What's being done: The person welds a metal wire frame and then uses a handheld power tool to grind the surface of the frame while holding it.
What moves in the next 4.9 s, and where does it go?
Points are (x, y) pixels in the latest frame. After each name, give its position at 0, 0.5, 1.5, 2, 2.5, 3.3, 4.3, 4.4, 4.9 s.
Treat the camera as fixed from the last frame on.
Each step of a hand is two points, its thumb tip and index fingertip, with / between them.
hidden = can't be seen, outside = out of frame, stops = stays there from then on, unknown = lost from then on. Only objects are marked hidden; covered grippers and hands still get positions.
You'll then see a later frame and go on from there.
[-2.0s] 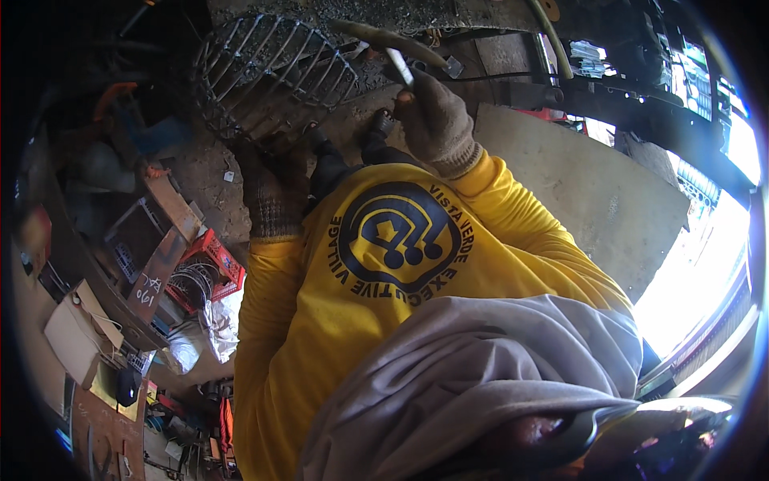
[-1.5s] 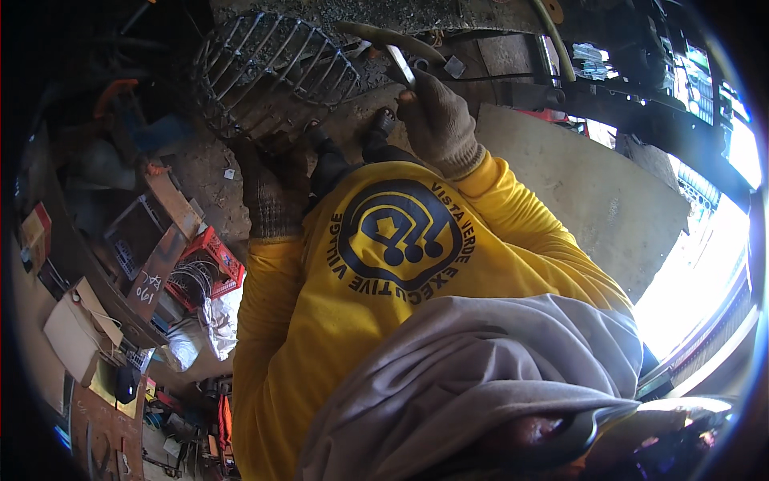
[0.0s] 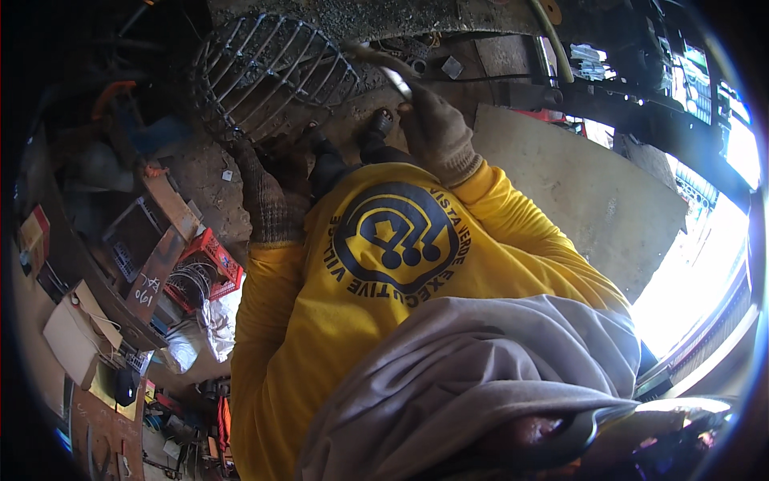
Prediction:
metal chipping hammer: (394, 79) (417, 87) (431, 86) (401, 83) (398, 90) (397, 83) (399, 87) (417, 87) (392, 83)
left hand: (231, 142)/(267, 137) (235, 142)/(260, 135) (237, 139)/(272, 125) (236, 138)/(274, 126) (236, 142)/(275, 130) (239, 136)/(273, 114) (235, 142)/(278, 132) stops
right hand: (397, 112)/(403, 88) (403, 111)/(406, 95) (417, 112)/(422, 86) (409, 121)/(412, 100) (412, 120)/(413, 101) (406, 116)/(412, 104) (395, 127)/(403, 115) (410, 116)/(415, 98) (399, 119)/(403, 105)

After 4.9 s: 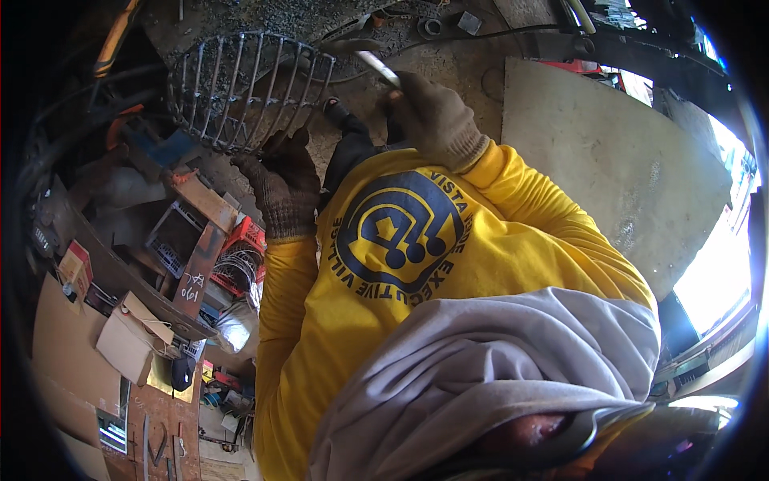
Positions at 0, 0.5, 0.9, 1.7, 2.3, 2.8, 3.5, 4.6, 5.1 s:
welded metal wire cage frame: (248, 90) (249, 90) (251, 91) (251, 89) (223, 109) (173, 119) (186, 80) (208, 43) (210, 42)
metal chipping hammer: (376, 65) (376, 75) (367, 69) (381, 75) outside outside outside outside outside
left hand: (230, 157)/(273, 140) (237, 155)/(271, 139) (234, 156)/(268, 133) (231, 155)/(268, 141) (197, 171)/(214, 174) (150, 209)/(157, 212) (135, 194)/(149, 194) (129, 145)/(142, 157) (106, 170)/(129, 117)
right hand: (390, 104)/(395, 86) (389, 102)/(394, 84) (388, 104)/(390, 85) (390, 101)/(392, 73) (448, 29)/(447, 15) outside (478, 18)/(483, 6) (467, 116)/(464, 129) (465, 114)/(467, 114)

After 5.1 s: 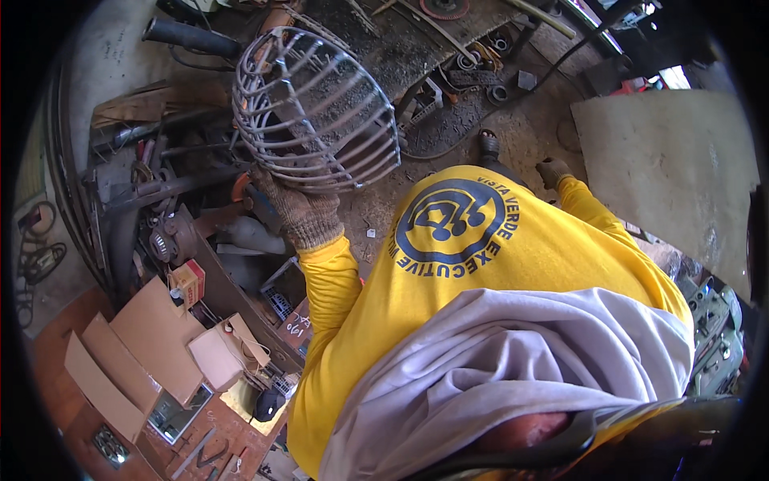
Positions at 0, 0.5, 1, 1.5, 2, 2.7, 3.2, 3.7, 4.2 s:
welded metal wire cage frame: (312, 111) (333, 80) (357, 71) (346, 101) (335, 156) (337, 189) (347, 166) (356, 153) (366, 138)
dark corded handheld power tool: (625, 12) (625, 12) (613, 18) outside outside (649, 2) (603, 29) (556, 67) (559, 69)
left hand: (250, 172)/(269, 144) (258, 143)/(271, 112) (283, 107)/(306, 77) (287, 157)/(292, 131) (297, 215)/(303, 186) (306, 230)/(310, 207) (313, 195)/(323, 179) (319, 178)/(326, 167) (329, 162)/(339, 150)
right hand: (536, 163)/(540, 164) (563, 94)/(566, 97) (621, 28)/(632, 25) (599, 4)/(611, 14) outside/(621, 6) (651, 7)/(656, 13) (570, 70)/(567, 61) (518, 109)/(518, 90) (526, 102)/(525, 84)

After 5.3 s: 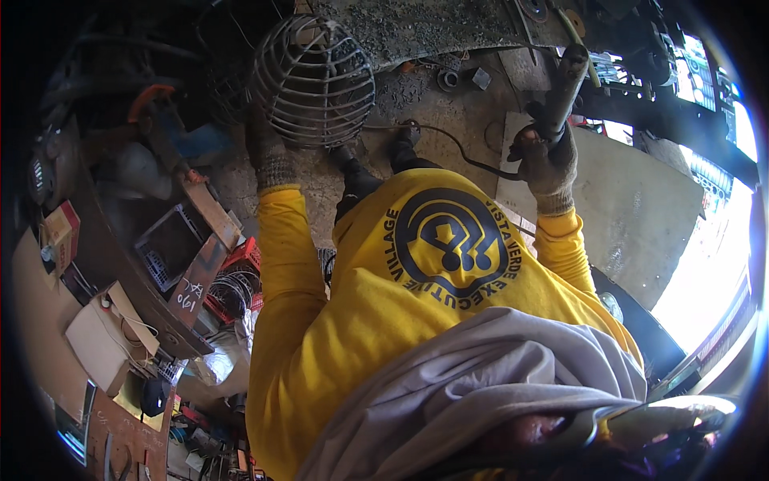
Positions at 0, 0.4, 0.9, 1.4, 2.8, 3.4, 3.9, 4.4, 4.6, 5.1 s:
welded metal wire cage frame: (312, 83) (311, 89) (295, 78) (278, 92) (308, 90) (314, 93) (306, 97) (315, 89) stops
dark corded handheld power tool: (561, 96) (568, 103) (549, 117) (528, 91) (568, 144) (552, 126) (549, 122) (522, 99) (534, 93) (563, 90)
left hand: (247, 108)/(265, 102) (262, 112)/(253, 97) (257, 98)/(248, 82) (236, 108)/(228, 98) (270, 109)/(251, 92) (282, 107)/(262, 99) (278, 112)/(257, 105) (275, 105)/(261, 97) (274, 102)/(266, 92) (276, 106)/(259, 97)
right hand: (523, 132)/(529, 109) (532, 135)/(534, 110) (516, 148)/(523, 128) (500, 132)/(504, 109) (526, 171)/(539, 151) (514, 162)/(532, 146) (511, 162)/(532, 142) (498, 146)/(528, 117) (502, 140)/(535, 112) (520, 134)/(543, 115)

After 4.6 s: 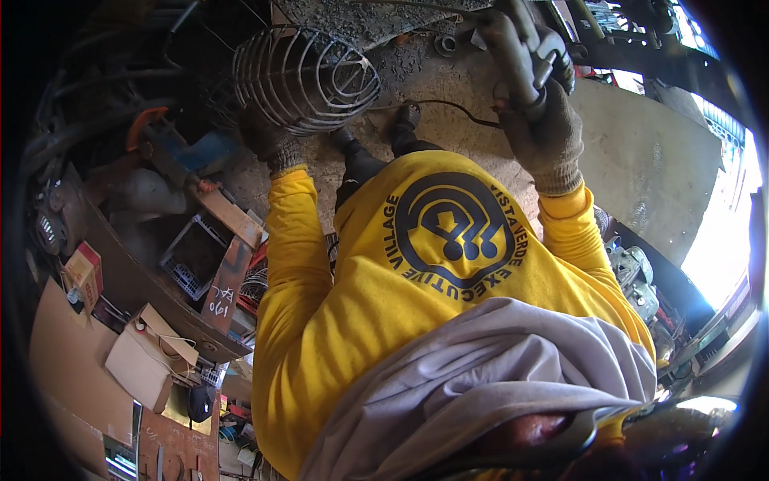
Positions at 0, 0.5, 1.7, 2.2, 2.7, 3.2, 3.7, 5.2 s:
welded metal wire cage frame: (305, 79) (303, 83) (295, 99) (297, 97) (265, 118) (268, 134) (269, 120) (301, 95)
metal chipping hammer: hidden hidden hidden hidden outside outside outside (459, 47)
dark corded handheld power tool: (519, 54) (550, 47) (570, 96) (586, 88) (664, 62) (671, 50) hidden hidden
left hand: (264, 104)/(254, 96) (267, 108)/(248, 103) (277, 125)/(247, 118) (269, 121)/(244, 113) (225, 140)/(227, 129) (216, 154)/(216, 137) (224, 157)/(223, 148) (261, 129)/(250, 124)
right hand: (494, 107)/(523, 73) (512, 98)/(534, 75) (540, 122)/(542, 95) (542, 112)/(564, 92) (680, 45)/(686, 54) (660, 30)/(664, 37) outside (464, 95)/(445, 82)

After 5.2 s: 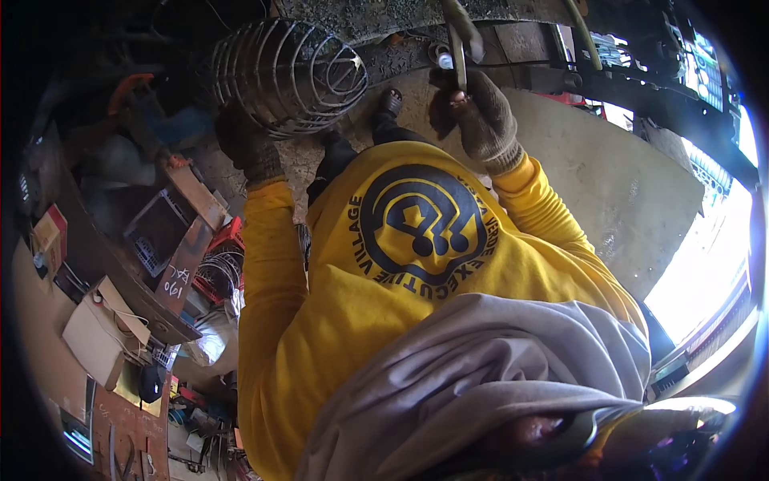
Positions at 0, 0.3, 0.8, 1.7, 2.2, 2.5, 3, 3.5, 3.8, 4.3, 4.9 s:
metal chipping hammer: (458, 51) (485, 46) (538, 57) (423, 55) (386, 63) (391, 59) (380, 66) (382, 64) (378, 62) (393, 58) (380, 47)
right hand: (454, 97)/(436, 82) (466, 80)/(459, 72) (531, 68)/(513, 55) (412, 93)/(414, 71) (403, 99)/(401, 80) (398, 96)/(402, 76) (395, 97)/(398, 78) (398, 93)/(403, 74) (394, 95)/(397, 77) (394, 85)/(402, 57) (391, 77)/(394, 52)

